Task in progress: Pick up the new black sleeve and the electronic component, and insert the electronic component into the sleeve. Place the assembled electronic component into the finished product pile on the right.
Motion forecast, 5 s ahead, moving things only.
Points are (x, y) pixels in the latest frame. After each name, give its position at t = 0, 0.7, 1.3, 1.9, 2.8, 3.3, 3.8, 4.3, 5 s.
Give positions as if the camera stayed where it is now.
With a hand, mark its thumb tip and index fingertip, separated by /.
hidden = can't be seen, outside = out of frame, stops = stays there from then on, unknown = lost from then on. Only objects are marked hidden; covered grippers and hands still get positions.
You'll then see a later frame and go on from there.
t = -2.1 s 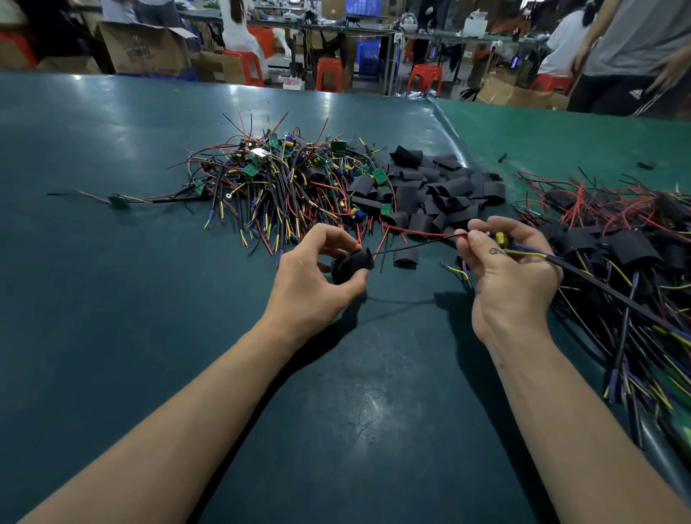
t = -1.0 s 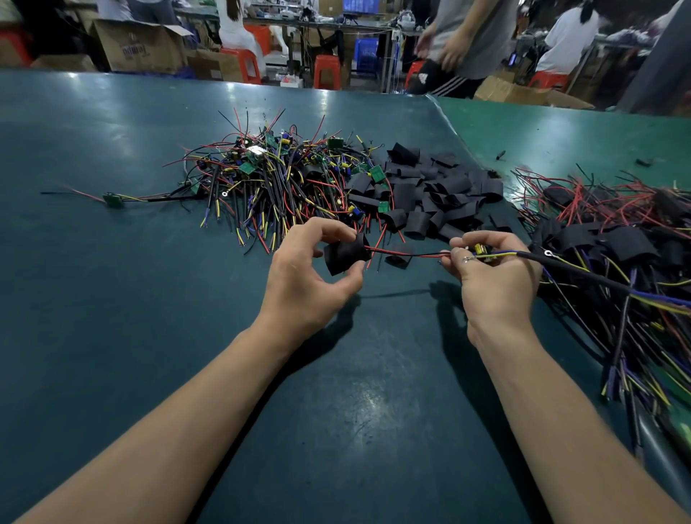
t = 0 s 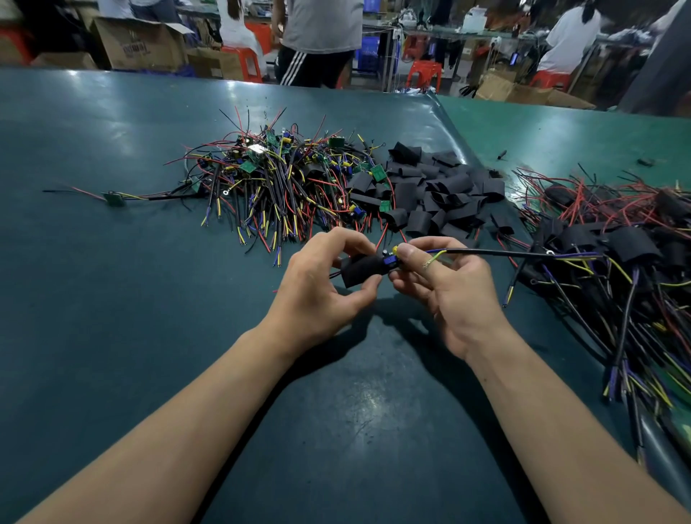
black sleeve: (364, 269) (368, 271) (358, 272) (358, 267) (618, 226) stops
small circuit board with wires: (393, 258) (398, 262) (379, 263) (380, 262) (613, 247) stops
left hand: (376, 276)/(371, 249) (381, 276)/(378, 248) (372, 275)/(373, 234) (373, 278)/(381, 234) (353, 239)/(349, 223) (317, 253)/(317, 252) (301, 233)/(277, 206) (255, 240)/(253, 222) (296, 263)/(297, 246)
right hand: (398, 249)/(409, 247) (398, 248)/(401, 259) (376, 254)/(374, 265) (370, 261)/(372, 259) (530, 216)/(529, 210) (447, 240)/(443, 230) (433, 244)/(424, 237) (428, 248)/(419, 240) (435, 247)/(427, 239)

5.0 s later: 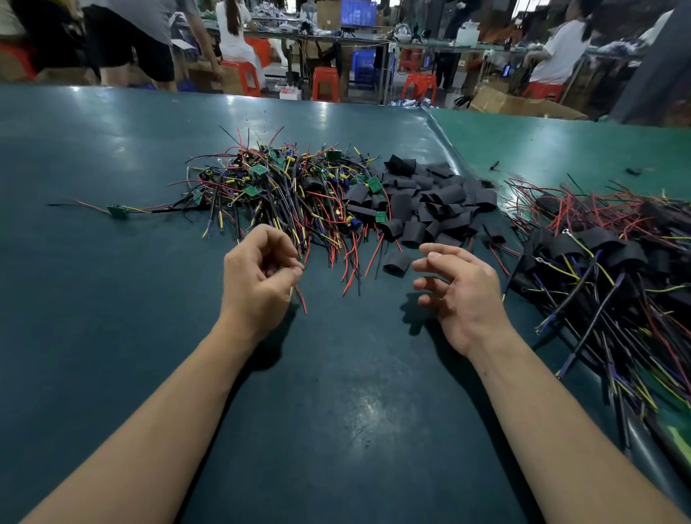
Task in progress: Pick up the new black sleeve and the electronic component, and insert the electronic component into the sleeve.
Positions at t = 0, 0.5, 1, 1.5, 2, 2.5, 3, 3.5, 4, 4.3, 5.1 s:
black sleeve: (396, 264) (396, 264) (396, 264) (383, 270) (369, 276) (371, 293) (367, 309) (371, 301) (368, 301) (365, 302) (364, 293)
small circuit board with wires: (275, 263) (259, 264) (262, 231) (379, 260) (404, 252) (428, 245) (394, 267) (404, 250) (383, 273) (377, 283) (420, 254)
left hand: (295, 274)/(296, 257) (288, 256)/(259, 247) (271, 215)/(257, 218) (362, 286)/(384, 278) (368, 293)/(369, 269) (386, 303)/(372, 292) (388, 319)/(389, 304) (385, 309)/(383, 288) (379, 308)/(381, 286) (376, 312)/(393, 269) (377, 297)/(380, 261)
right hand: (428, 257)/(420, 249) (426, 259)/(418, 252) (414, 263)/(408, 253) (374, 277)/(368, 254) (414, 243)/(398, 240) (426, 291)/(424, 213) (411, 252)/(407, 274) (404, 274)/(412, 273) (407, 253)/(407, 273) (385, 286)/(373, 283) (413, 242)/(420, 240)

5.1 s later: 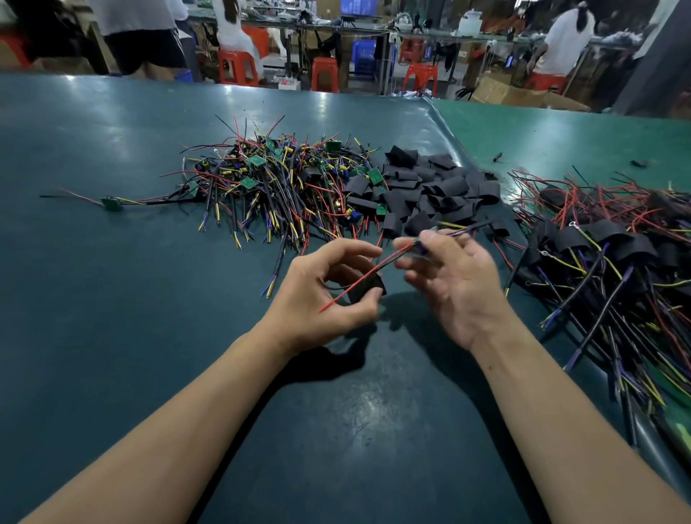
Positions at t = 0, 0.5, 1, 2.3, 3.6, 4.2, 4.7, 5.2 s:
black sleeve: (365, 286) (346, 266) (342, 262) (352, 271) (358, 258) (367, 259) stops
small circuit board with wires: (422, 246) (488, 230) (488, 230) (444, 243) (383, 251) (392, 253) (390, 253) (386, 255)
left hand: (378, 291)/(381, 254) (360, 268)/(348, 226) (357, 262)/(343, 222) (362, 277)/(361, 236) (362, 261)/(368, 235) (376, 266)/(381, 253) (376, 267)/(382, 244) (382, 275)/(373, 224)
right hand: (415, 234)/(422, 232) (454, 228)/(470, 210) (453, 229)/(469, 213) (442, 233)/(432, 227) (387, 262)/(396, 247) (396, 267)/(395, 254) (400, 256)/(392, 243) (396, 260)/(398, 251)

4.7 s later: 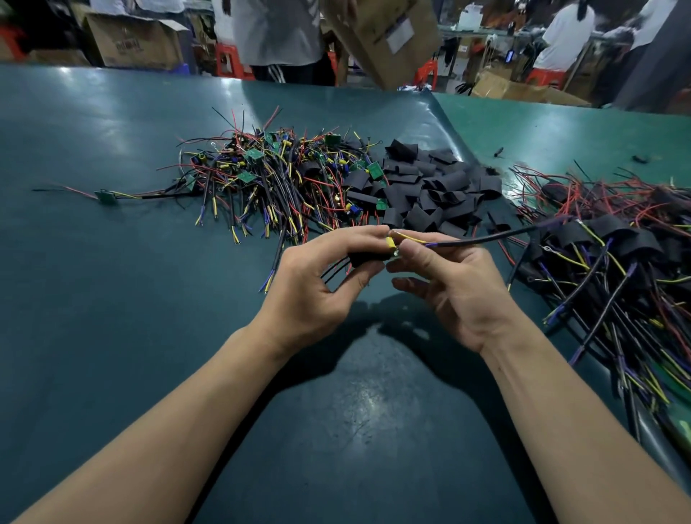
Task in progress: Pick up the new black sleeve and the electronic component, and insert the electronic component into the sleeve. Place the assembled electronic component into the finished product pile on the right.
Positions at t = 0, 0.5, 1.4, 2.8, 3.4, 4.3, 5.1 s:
black sleeve: (369, 255) (366, 253) (368, 234) (403, 245) (600, 225) stops
small circuit board with wires: (391, 247) (387, 249) (385, 237) (423, 252) (602, 245) stops
left hand: (376, 262)/(383, 239) (383, 271)/(373, 219) (351, 234)/(357, 224) (361, 245)/(371, 254) (339, 249)/(336, 237) (300, 251)/(303, 247) (382, 295)/(392, 274)
right hand: (401, 251)/(392, 238) (397, 255)/(399, 246) (388, 251)/(392, 243) (404, 263)/(409, 249) (491, 226)/(492, 211) (445, 236)/(426, 225) (401, 250)/(392, 237)

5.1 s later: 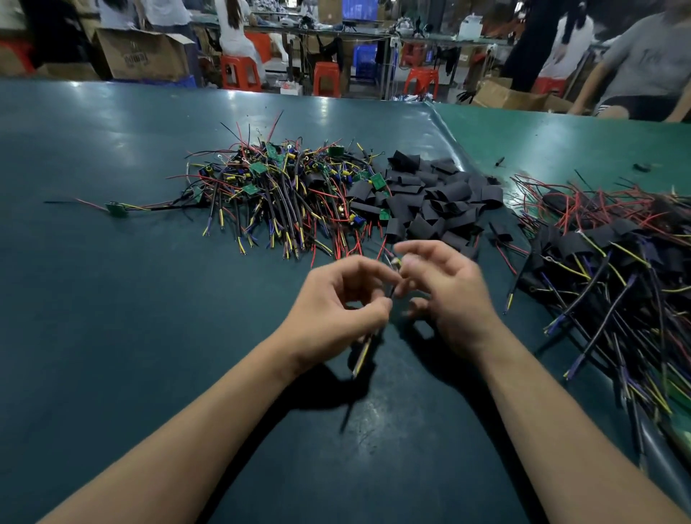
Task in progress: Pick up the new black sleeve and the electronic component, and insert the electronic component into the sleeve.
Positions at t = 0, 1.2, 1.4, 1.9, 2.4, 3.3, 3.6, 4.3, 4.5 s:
black sleeve: hidden hidden hidden hidden (404, 293) (402, 310) (381, 309) (346, 271) (342, 266)
small circuit board with wires: (396, 265) (469, 167) (442, 172) (415, 204) (422, 202) (462, 242) (463, 233) (476, 243) (478, 247)
bunch of black sleeves: (435, 207) (435, 207) (435, 207) (429, 227) (412, 249) (401, 260) stops
left hand: (387, 305)/(396, 284) (320, 259)/(330, 250) (320, 259)/(329, 250) (322, 257)/(332, 250) (320, 262)/(330, 257) (401, 315)/(396, 303) (381, 315)/(385, 289) (350, 279)/(345, 249) (345, 273)/(339, 243)
right hand: (404, 261)/(396, 248) (465, 161)/(453, 152) (437, 174)/(422, 166) (397, 201)/(399, 200) (415, 177)/(403, 201) (459, 234)/(454, 226) (486, 210)/(447, 223) (448, 237)/(448, 240) (446, 244)/(452, 240)

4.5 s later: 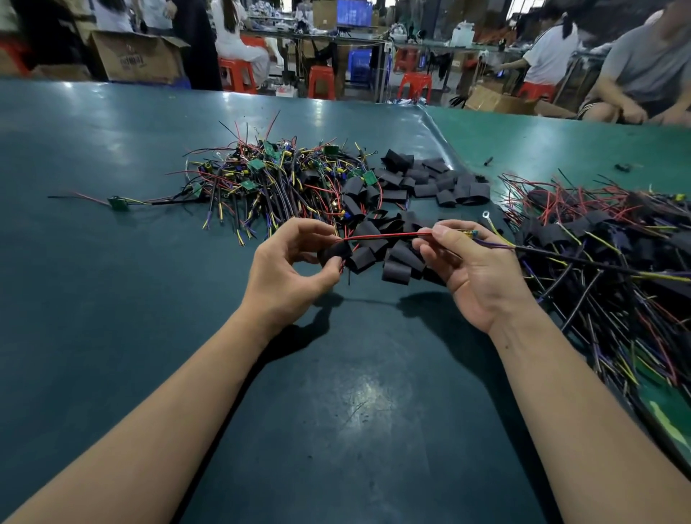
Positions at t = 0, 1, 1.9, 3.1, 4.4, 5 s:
black sleeve: (336, 253) (349, 266) (352, 253) (350, 256) (371, 249) (369, 258)
small circuit board with wires: (462, 234) (437, 241) (378, 248) (372, 247) (393, 237) (386, 248)
left hand: (339, 260)/(334, 232) (352, 276)/(354, 244) (355, 265)/(354, 235) (356, 263)/(355, 237) (364, 269)/(354, 235) (364, 270)/(359, 244)
right hand: (433, 233)/(438, 228) (406, 240)/(418, 231) (390, 248)/(382, 239) (377, 252)/(382, 250) (404, 237)/(401, 238) (397, 244)/(391, 243)

